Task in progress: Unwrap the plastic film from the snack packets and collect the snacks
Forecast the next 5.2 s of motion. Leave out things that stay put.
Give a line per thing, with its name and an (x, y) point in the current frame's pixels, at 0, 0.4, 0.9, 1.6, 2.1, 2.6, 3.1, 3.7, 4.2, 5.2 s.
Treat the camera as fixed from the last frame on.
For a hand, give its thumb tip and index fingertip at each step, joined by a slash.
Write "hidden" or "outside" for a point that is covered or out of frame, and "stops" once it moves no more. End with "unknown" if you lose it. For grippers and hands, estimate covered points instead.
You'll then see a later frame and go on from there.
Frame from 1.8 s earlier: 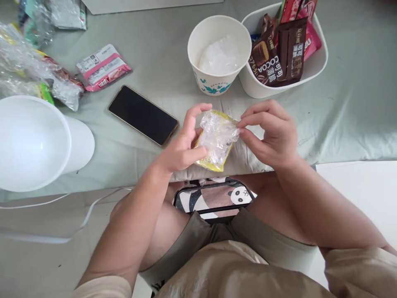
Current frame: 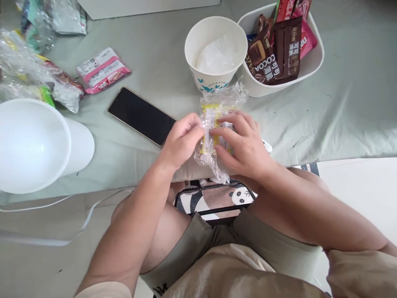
yellow Nabati wafer packet: (216, 126) (219, 126) (217, 146) (219, 141) (224, 127) (396, 4) (298, 43) stops
clear plastic film: (217, 131) (206, 144) (192, 146) (180, 126) (139, 132) (153, 125) (172, 129) (159, 134) (155, 138) (220, 104)
left hand: (208, 128)/(199, 134) (196, 110)/(187, 133) (154, 85)/(162, 106) (126, 69)/(157, 99) outside/(14, 62) (58, 53)/(84, 75) (87, 32)/(111, 78) (66, 66)/(127, 89) (36, 38)/(137, 84) (133, 89)/(137, 95)
right hand: (216, 145)/(209, 135) (212, 144)/(224, 106) (206, 153)/(215, 109) (212, 153)/(215, 110) (229, 116)/(218, 117) (352, 59)/outside (308, 57)/(327, 25) (216, 126)/(216, 103) (206, 120)/(207, 121) (300, 81)/(310, 77)

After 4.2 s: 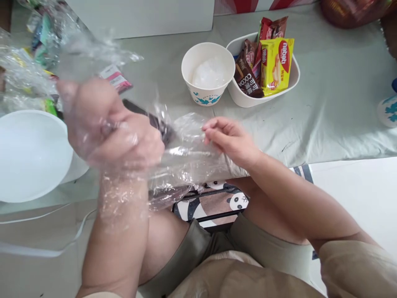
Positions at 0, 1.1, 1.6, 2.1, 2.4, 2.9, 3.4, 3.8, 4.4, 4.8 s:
clear plastic film: (155, 145) (214, 114) (176, 145) (183, 131) (207, 101) (210, 102) (201, 105) (203, 103) (206, 99) (188, 102)
left hand: (59, 64)/(140, 98) (135, 102)/(139, 107) (97, 202)/(137, 189) (118, 107)/(147, 102) (175, 119)/(167, 87) (152, 124)/(109, 70) (125, 105)/(114, 67) (163, 132)/(146, 93) (141, 101)/(147, 104) (61, 62)/(95, 83)
right hand: (201, 128)/(203, 129) (281, 95)/(289, 92) unknown

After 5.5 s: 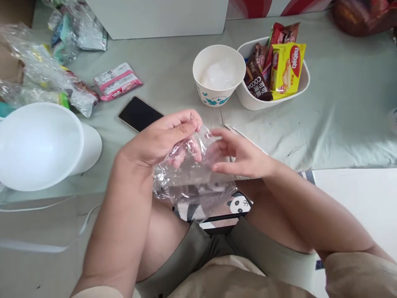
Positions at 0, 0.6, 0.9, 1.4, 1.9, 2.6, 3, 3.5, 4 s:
clear plastic film: (189, 166) (215, 125) (217, 122) (215, 137) (207, 144) (220, 129) (221, 127) (218, 135) (221, 131)
left hand: (211, 119)/(198, 130) (204, 123)/(205, 120) (203, 134)/(205, 120) (196, 136)/(201, 138) (187, 98)/(190, 119) (204, 126)/(201, 122) (203, 120)/(199, 118) (203, 136)/(201, 119) (225, 143)/(225, 126)
right hand: (211, 172)/(206, 148) (223, 134)/(223, 126) (233, 125)/(229, 110) (234, 143)/(224, 120) (231, 150)/(226, 158) (237, 126)/(231, 122) (241, 121)/(237, 119) (237, 129)/(239, 111) (225, 139)/(219, 142)

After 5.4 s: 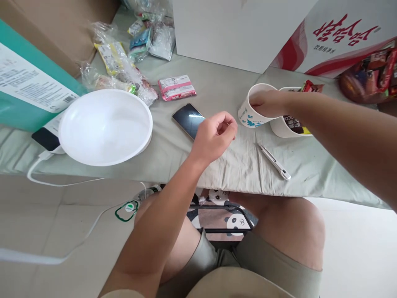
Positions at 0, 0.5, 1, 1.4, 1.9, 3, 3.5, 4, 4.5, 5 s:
pink Nabati wafer packet: (177, 88) (171, 90) (237, 98) (256, 144) (246, 141) (226, 114) (245, 141) (245, 146) (235, 137) (249, 160)
clear plastic film: (177, 88) (171, 90) (237, 98) (256, 144) (246, 141) (226, 114) (245, 141) (253, 148) (250, 160) (249, 175)
white utility knife: (275, 162) hidden hidden hidden (281, 147) (261, 154) (266, 145) (278, 151) stops
left hand: (234, 126)/(234, 132) (197, 100)/(196, 111) (205, 101)/(203, 106) (252, 155)/(256, 140) (255, 149)/(249, 127) (242, 132)/(211, 103) (244, 136)/(241, 126) (247, 137)/(240, 132) (245, 129)/(229, 116) (267, 152)/(255, 134)
right hand: (250, 103)/(252, 108) (177, 95)/(169, 81) (221, 92)/(207, 97) (271, 148)/(268, 153) (277, 157)/(288, 157) (265, 161)/(267, 160) (265, 156)/(268, 148) (278, 161)/(282, 162) (285, 183)/(285, 190) (272, 154)/(272, 157)

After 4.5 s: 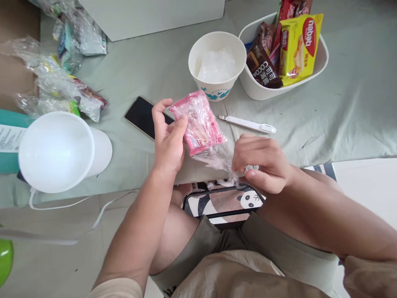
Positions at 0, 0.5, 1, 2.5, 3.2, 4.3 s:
pink Nabati wafer packet: (196, 123) (218, 146) (222, 143) (310, 77) (277, 14) (276, 40)
clear plastic film: (212, 147) (220, 163) (225, 146) (201, 128) (206, 129) (203, 131)
left hand: (186, 114)/(175, 100) (221, 136)/(215, 112) (223, 134)/(216, 127) (191, 106)/(194, 121) (193, 108)/(197, 125) (187, 110)/(193, 126)
right hand: (241, 173)/(246, 180) (232, 135)/(236, 137) (266, 97)/(265, 101) (310, 92)/(315, 82) (298, 41)/(333, 5) (280, 45)/(292, 20)

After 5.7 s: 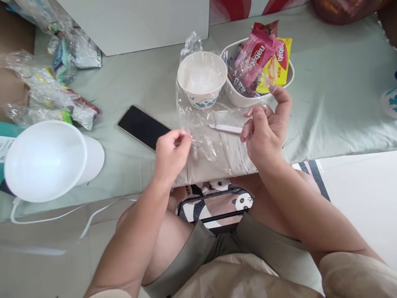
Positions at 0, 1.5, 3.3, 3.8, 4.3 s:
clear plastic film: (208, 112) (224, 163) (252, 274) (260, 267) (247, 261)
left hand: (190, 136)/(192, 142) (195, 136)/(201, 146) (216, 254)/(215, 265) (212, 245)/(213, 256) (181, 233)/(192, 225)
right hand: (257, 107)/(265, 86) (270, 118)/(266, 128) (289, 287)/(298, 266) (329, 263)/(306, 259) (302, 258)/(294, 245)

